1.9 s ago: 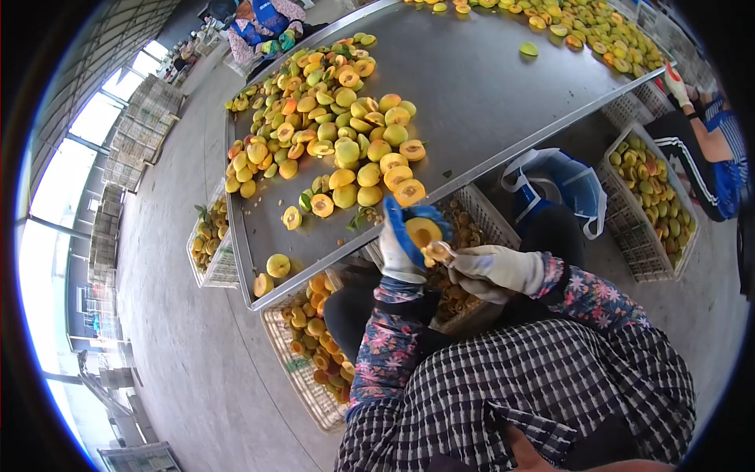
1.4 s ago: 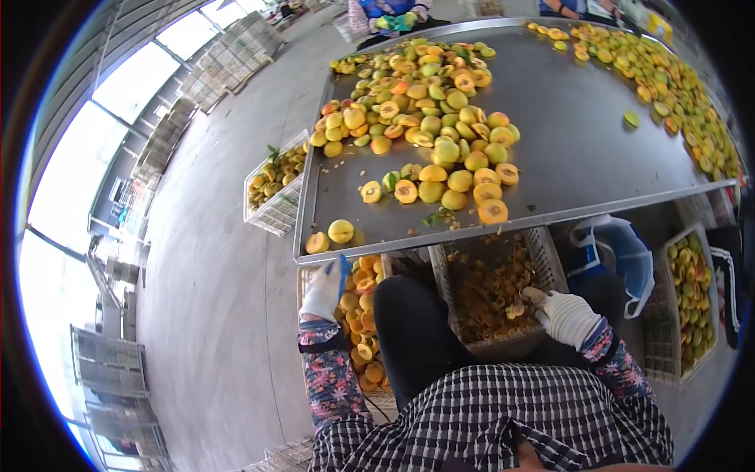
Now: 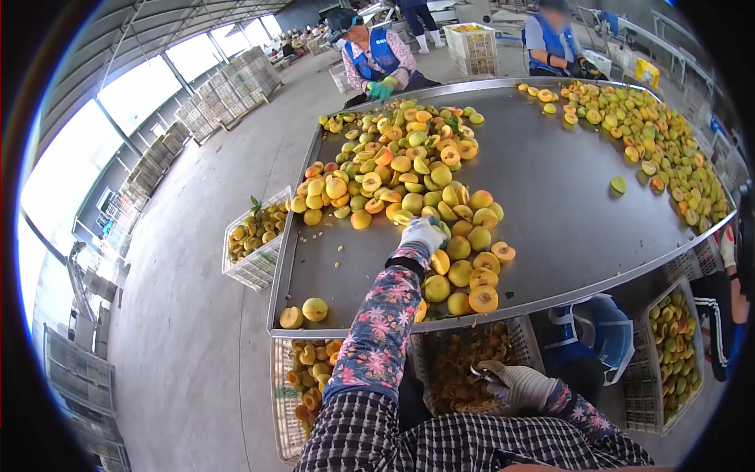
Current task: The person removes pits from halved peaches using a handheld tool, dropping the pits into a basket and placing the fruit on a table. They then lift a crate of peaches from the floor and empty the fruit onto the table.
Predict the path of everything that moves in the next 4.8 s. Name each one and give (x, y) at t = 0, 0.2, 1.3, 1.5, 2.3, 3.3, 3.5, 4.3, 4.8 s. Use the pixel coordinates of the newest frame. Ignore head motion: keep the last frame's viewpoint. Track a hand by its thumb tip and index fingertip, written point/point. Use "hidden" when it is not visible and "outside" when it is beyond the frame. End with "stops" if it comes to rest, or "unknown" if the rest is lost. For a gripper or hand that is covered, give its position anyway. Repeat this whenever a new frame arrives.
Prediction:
metal pitting tool: (481, 373) (484, 367) (466, 318) (468, 328) (469, 331) (511, 368) (510, 373) (498, 379) (503, 321)
yellow peach half: hidden (416, 230) (460, 309) (462, 313) (464, 319) (477, 331) (431, 345) hidden hidden
yellow peach half: (419, 310) (419, 310) (419, 310) (419, 310) (419, 310) (419, 310) (419, 310) (391, 296) (479, 320)
left hand: (445, 234)/(431, 222) (406, 223)/(415, 210) (432, 282)/(457, 284) (440, 283)/(464, 287) (448, 282)/(472, 295) (455, 291)/(481, 307) (407, 307)/(435, 320) (397, 299)/(382, 276) (473, 323)/(470, 297)
right hand: (494, 405)/(485, 367) (492, 390)/(491, 361) (472, 346)/(478, 324) (466, 352)/(465, 336) (475, 343)/(467, 362) (514, 385)/(508, 389) (513, 391)/(515, 379) (502, 399)/(508, 382) (488, 346)/(491, 330)

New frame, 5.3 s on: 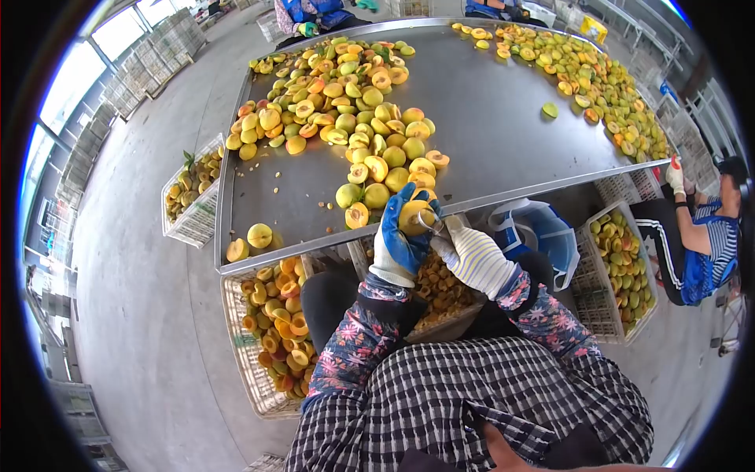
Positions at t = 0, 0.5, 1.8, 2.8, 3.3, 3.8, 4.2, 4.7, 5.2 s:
metal pitting tool: (432, 223) (426, 231) (418, 244) (431, 251) (454, 280) (450, 278) (440, 208) (432, 210) (419, 237)
yellow peach half: (356, 216) (356, 216) (356, 216) (356, 216) (356, 216) (385, 219) (417, 223) (416, 233) (409, 230)
left hand: (393, 199)/(414, 188) (389, 199)/(415, 197) (401, 201)/(421, 212) (403, 198)/(422, 206) (278, 244)/(260, 239) (373, 212)/(351, 202) (423, 241)/(411, 201) (398, 207)/(425, 202) (382, 210)/(401, 208)
right hand: (437, 241)/(442, 221) (433, 249)/(438, 230) (416, 253)/(419, 258) (440, 257)/(437, 278) (463, 294)/(463, 276) (452, 291)/(455, 272) (434, 228)/(427, 218) (427, 233)/(428, 218) (424, 254)/(433, 240)

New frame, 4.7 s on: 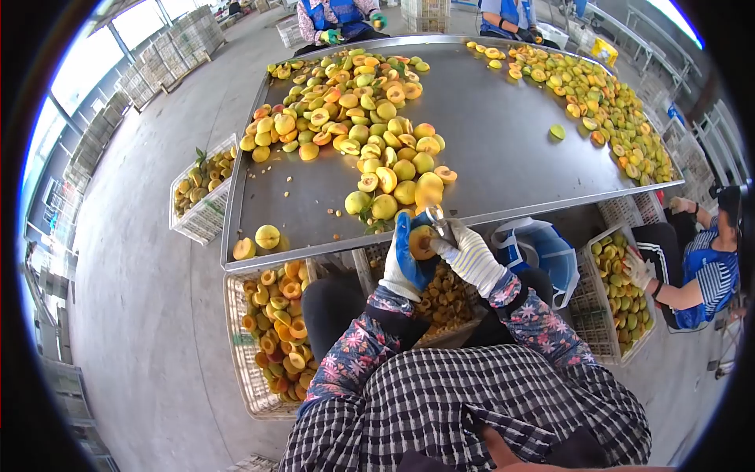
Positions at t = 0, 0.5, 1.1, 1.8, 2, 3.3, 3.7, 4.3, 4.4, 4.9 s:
metal pitting tool: (439, 222) (424, 247) (417, 257) (421, 261) (427, 261) (451, 276) (451, 222) (471, 208) (467, 232) (479, 221)
yellow peach half: (422, 242) (415, 240) (412, 239) (417, 243) (406, 247) hidden hidden hidden hidden hidden
yellow-green peach half: (357, 203) (357, 203) (357, 203) (357, 203) (357, 203) hidden (395, 207) (425, 233) (415, 238) (462, 253)
green leaf sprig: hidden (372, 224) (372, 224) (372, 224) (372, 224) (372, 224) (377, 218) (462, 210) hidden hidden
left hand: (406, 216)/(432, 213) (391, 219)/(409, 218) (393, 215)/(412, 219) (394, 215)/(421, 228) (386, 213)/(406, 224) (365, 200)/(352, 180) (380, 206)/(391, 187) (410, 226)/(423, 209) (404, 233)/(413, 214) (451, 243)/(464, 224)
right hand: (433, 243)/(434, 229) (428, 263)/(437, 251) (417, 266)/(411, 258) (430, 261)/(426, 280) (441, 272)/(434, 287) (460, 293)/(462, 277) (435, 252)/(442, 222) (461, 228)/(456, 229) (464, 258)/(465, 233) (474, 249)/(460, 234)

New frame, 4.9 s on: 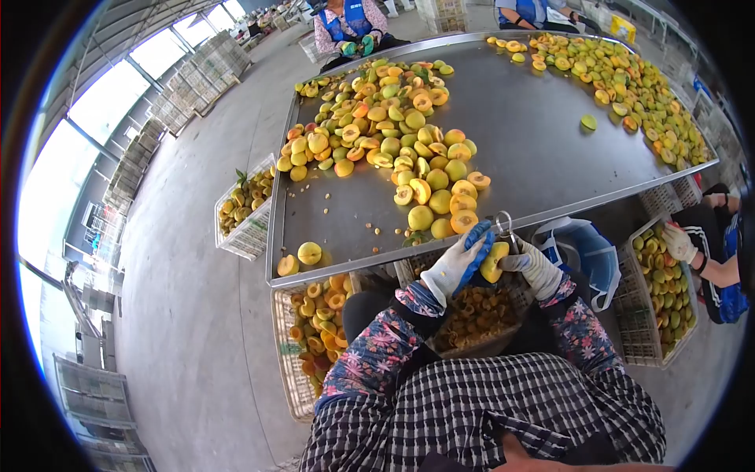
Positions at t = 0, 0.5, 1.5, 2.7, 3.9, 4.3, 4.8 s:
metal pitting tool: (507, 230) (528, 217) (531, 219) (546, 221) (536, 213) (492, 218) (465, 243)
yellow-green peach half: (493, 262) (513, 240) (515, 247) (527, 244) (513, 239) (456, 237) (452, 239)
left hand: (483, 252)/(494, 233) (449, 232)/(425, 189) (444, 210)/(437, 217) (440, 218)/(426, 219) (462, 195)/(480, 196) (432, 215)/(452, 210) (435, 220)/(450, 214)
right hand: (503, 259)/(490, 244) (524, 238)/(511, 232) (527, 245)/(513, 230) (542, 241)/(526, 237) (522, 236)/(518, 220) (489, 240)/(490, 231) (470, 260)/(478, 251)

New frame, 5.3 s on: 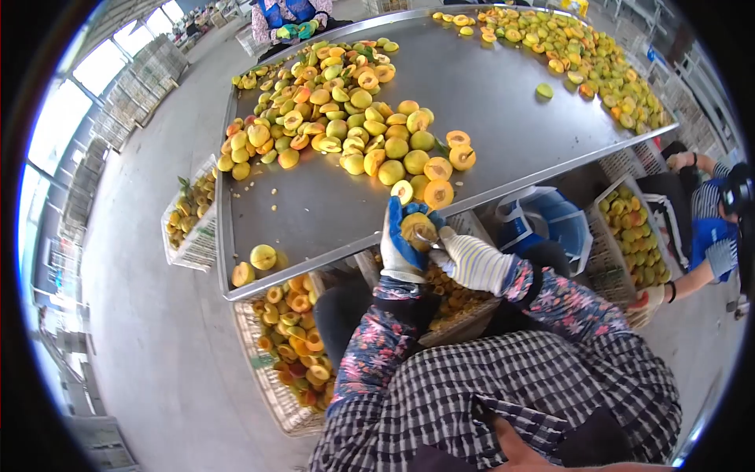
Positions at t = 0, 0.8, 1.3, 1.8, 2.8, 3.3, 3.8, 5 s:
metal pitting tool: (427, 238) (442, 247) (461, 256) (482, 282) (475, 271) (457, 224) (433, 222) (419, 240)
yellow-green peach half: (416, 230) (433, 238) (447, 233) (351, 266) hidden hidden hidden hidden
small yellow-green peach half: (401, 191) (401, 191) (401, 191) (401, 191) (404, 199) (415, 199) (420, 215) (412, 230)
left hand: (387, 204)/(411, 204) (419, 199)/(438, 214) (430, 197)/(449, 203) (318, 242)/(339, 234) (398, 196)/(398, 177) (401, 188)/(413, 169) (402, 197)/(420, 181) (391, 203)/(412, 206)
right hand: (435, 256)/(438, 243) (452, 253)/(451, 276) (465, 270)/(460, 284) (492, 296)/(484, 266) (489, 284)/(481, 255) (463, 251)/(460, 214) (441, 244)/(448, 225) (428, 260)/(424, 245)

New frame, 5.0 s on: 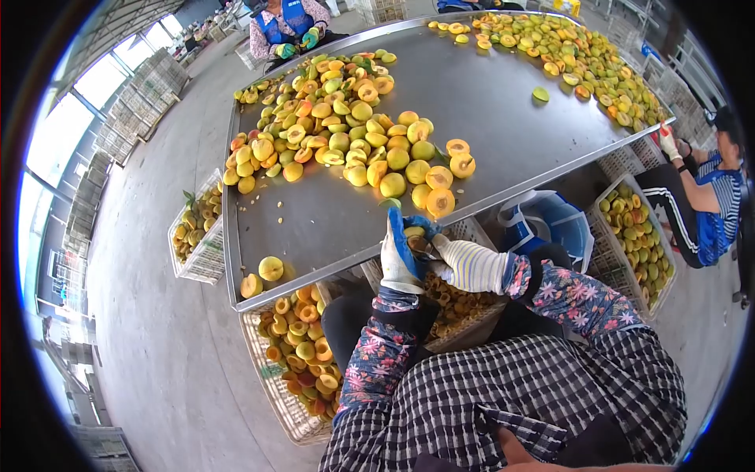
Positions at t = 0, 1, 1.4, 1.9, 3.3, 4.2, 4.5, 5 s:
metal pitting tool: (422, 248) (422, 241) (425, 251) (424, 253) (486, 244) (453, 196) (435, 218) (433, 236)
orange peach half: (440, 203) (440, 203) (440, 203) (440, 203) (445, 202) (423, 223) (419, 218) (424, 230)
left hand: (394, 213)/(414, 215) (377, 220)/(407, 209) (380, 214)/(415, 222) (384, 213)/(424, 228) (449, 198)/(428, 188) (398, 201)/(415, 198) (390, 202)/(413, 190) (395, 206)/(415, 208)
right hand: (431, 267)/(428, 252) (435, 251)/(425, 255) (427, 263)/(427, 267) (428, 266)/(430, 273) (495, 267)/(487, 258) (450, 217)/(450, 213) (442, 238)/(452, 225) (441, 251)/(445, 231)

